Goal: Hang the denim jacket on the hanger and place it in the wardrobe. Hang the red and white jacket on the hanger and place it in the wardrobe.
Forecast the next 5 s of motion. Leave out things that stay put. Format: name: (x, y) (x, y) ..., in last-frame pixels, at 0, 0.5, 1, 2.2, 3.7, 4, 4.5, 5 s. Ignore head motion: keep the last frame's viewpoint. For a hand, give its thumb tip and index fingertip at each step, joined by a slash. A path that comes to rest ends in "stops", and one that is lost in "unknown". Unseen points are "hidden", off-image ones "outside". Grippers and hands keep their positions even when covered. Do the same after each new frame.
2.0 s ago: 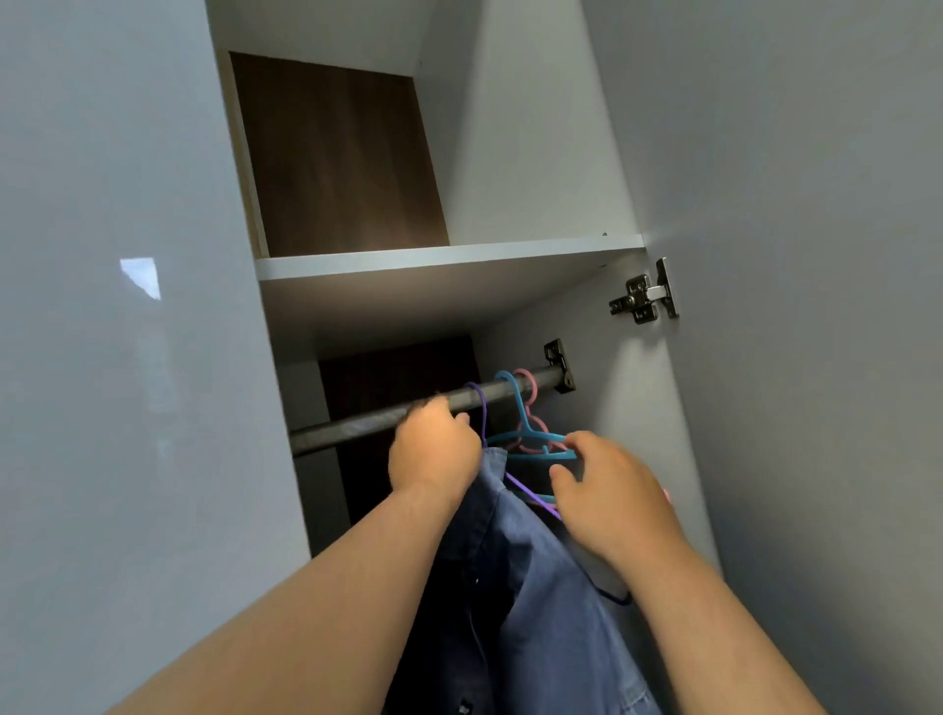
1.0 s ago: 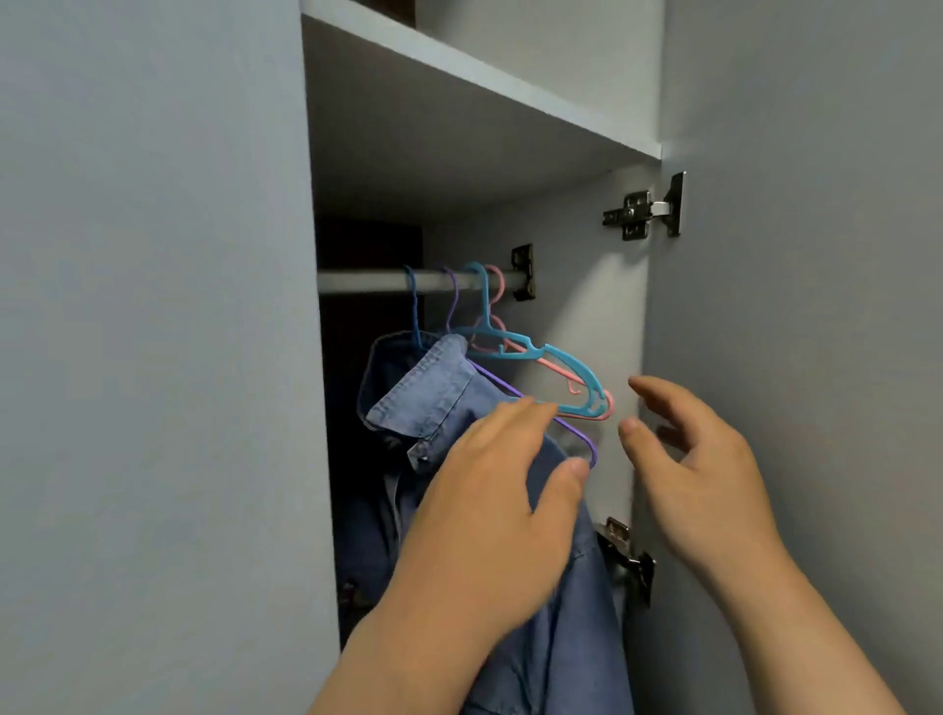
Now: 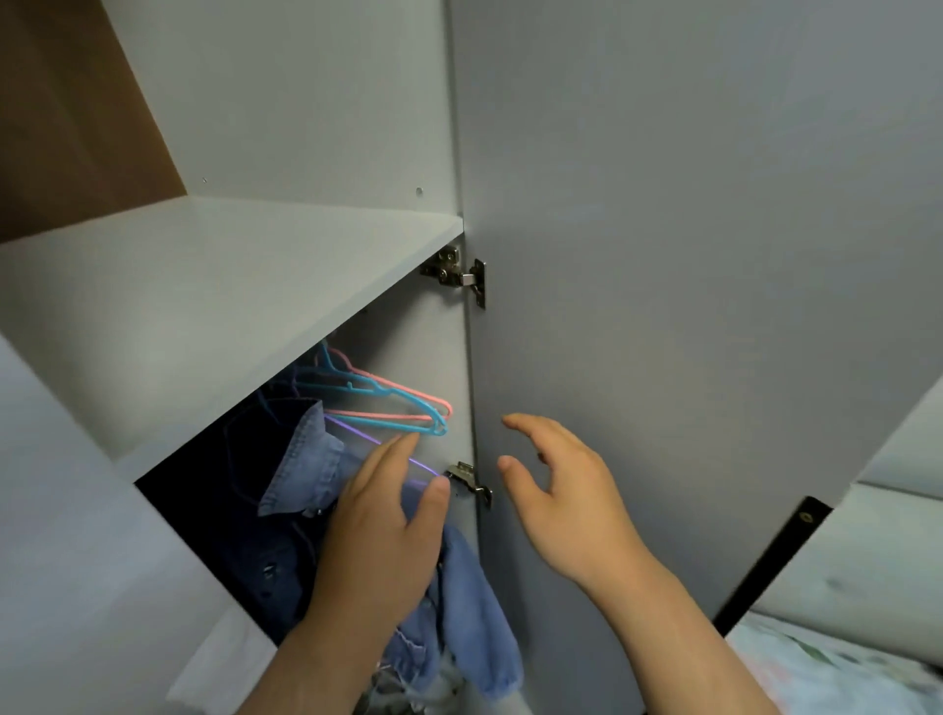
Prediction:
left hand: (442, 473)/(421, 430) (475, 532)/(468, 480) outside/(565, 624) unknown
right hand: (502, 462)/(496, 420) (591, 557)/(594, 496) outside unknown

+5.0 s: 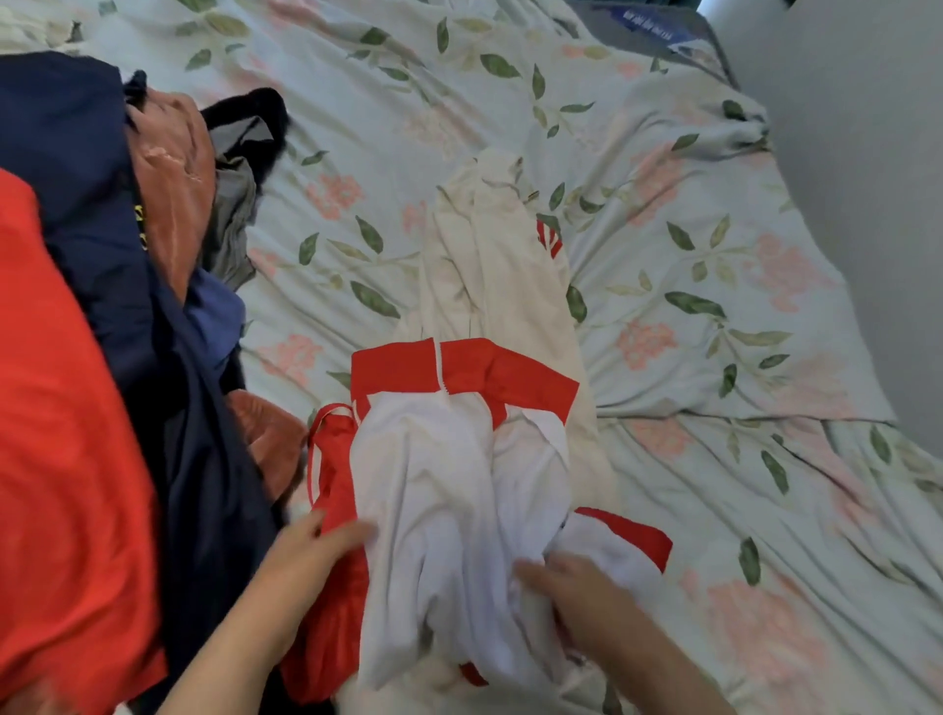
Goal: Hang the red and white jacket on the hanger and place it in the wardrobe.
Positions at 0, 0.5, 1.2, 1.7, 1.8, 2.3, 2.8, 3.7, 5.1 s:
red and white jacket: (457, 509) (444, 508) (452, 483) hidden hidden hidden hidden hidden hidden
left hand: (379, 538)/(375, 527) (399, 413)/(381, 414) (378, 390)/(424, 342) unknown
right hand: (505, 583)/(508, 591) (524, 390)/(530, 406) (560, 369)/(585, 349) unknown

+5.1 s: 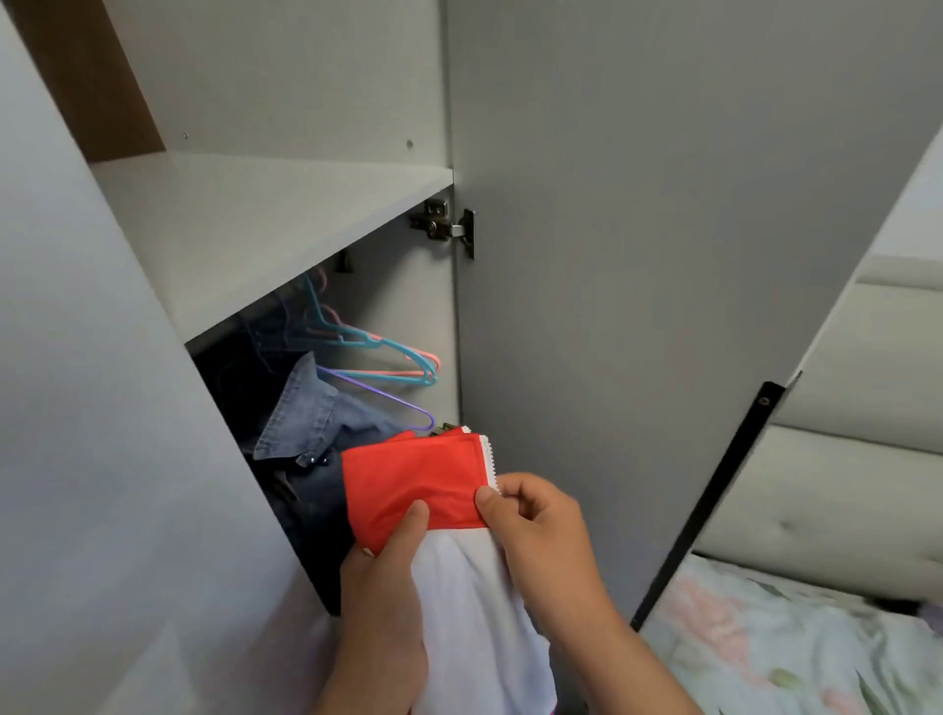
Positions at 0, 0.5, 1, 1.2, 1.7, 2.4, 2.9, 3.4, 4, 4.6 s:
red and white jacket: (457, 575) (416, 485) (391, 492) (384, 493) (385, 477) (395, 485) (405, 491) (458, 532) outside hidden
purple hanger: (339, 376) (339, 376) (333, 361) (332, 360) (332, 346) (345, 351) (380, 347) (441, 388) hidden hidden
left hand: (424, 507)/(421, 509) (398, 449)/(382, 473) (366, 472)/(347, 485) (360, 465)/(354, 486) (365, 456)/(358, 477) (373, 460)/(365, 475) (389, 463)/(374, 478) (437, 499)/(437, 495) outside unknown
right hand: (477, 491)/(475, 509) (431, 408)/(427, 402) (411, 415)/(417, 429) (414, 409)/(411, 417) (417, 394)/(423, 413) (433, 389)/(433, 411) (482, 412)/(473, 427) (544, 524)/(532, 535) outside unknown

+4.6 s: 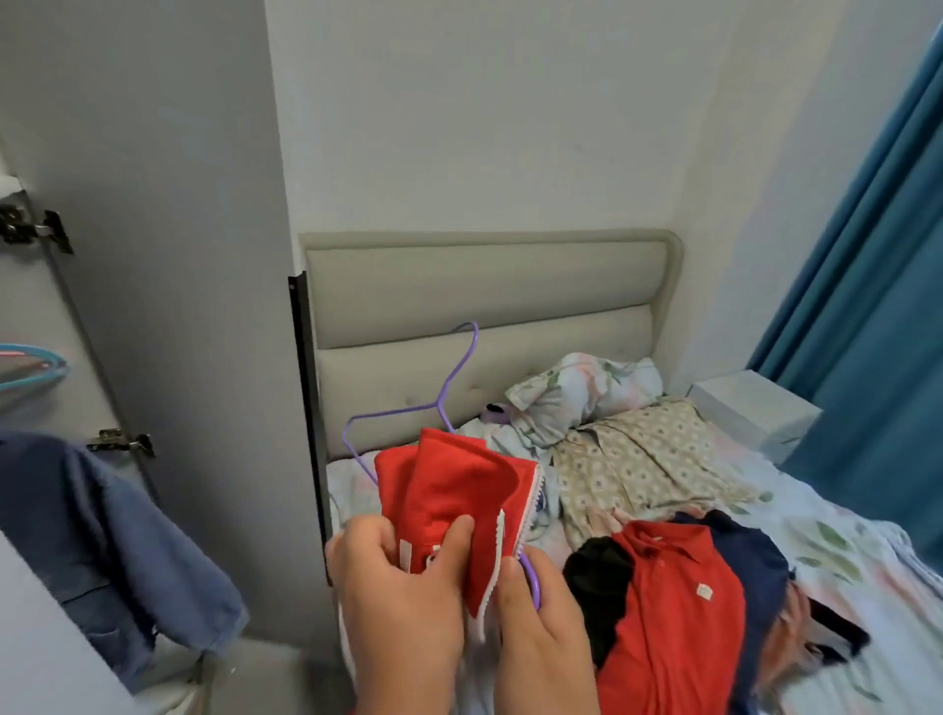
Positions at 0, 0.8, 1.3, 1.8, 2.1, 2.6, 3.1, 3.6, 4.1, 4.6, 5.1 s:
red and white jacket: (464, 560) outside hidden outside outside outside outside outside outside outside outside
purple hanger: (438, 413) outside hidden outside outside outside outside outside outside outside outside
left hand: (470, 521)/(410, 551) outside outside outside outside outside outside outside outside outside outside

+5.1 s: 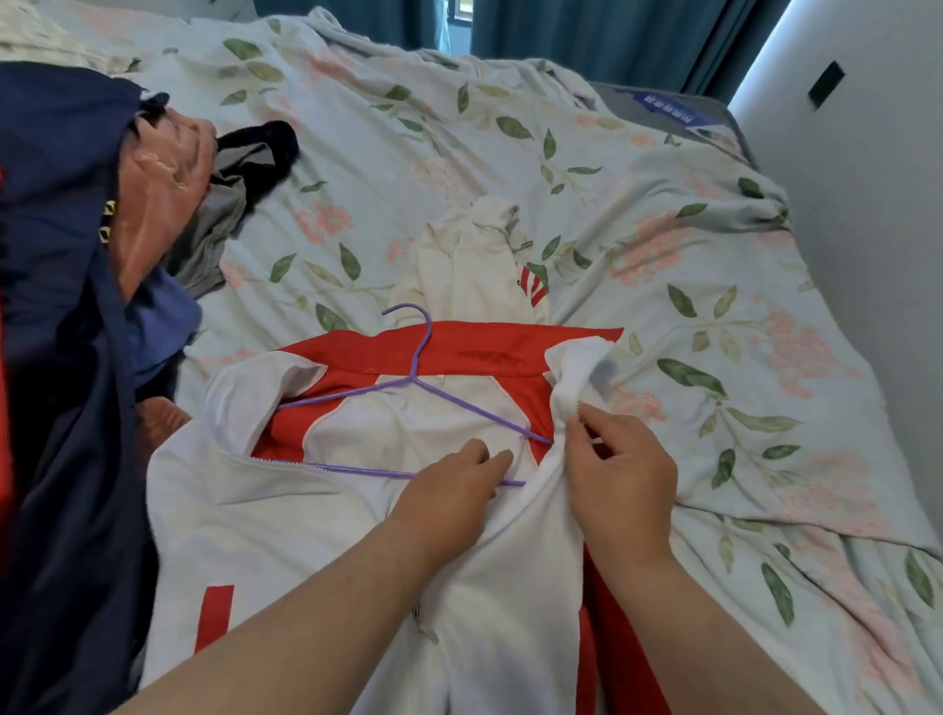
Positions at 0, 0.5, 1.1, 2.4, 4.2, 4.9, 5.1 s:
red and white jacket: (398, 523) (365, 592) (374, 602) (388, 588) (411, 496) (394, 501) (388, 480)
purple hanger: (413, 401) (418, 376) (418, 376) (418, 376) (418, 376) (449, 321) (446, 258)
left hand: (486, 481)/(507, 452) (457, 701)/(393, 700) (411, 708)/outside (399, 608)/(370, 631) (383, 441)/(361, 442) (335, 421)/(307, 441) (294, 374)/(277, 395)
right hand: (577, 420)/(568, 413) (422, 530)/(404, 518) (429, 633)/(399, 647) (402, 553)/(393, 574) (442, 350)/(436, 357) (409, 316)/(397, 350) (402, 262)/(399, 293)

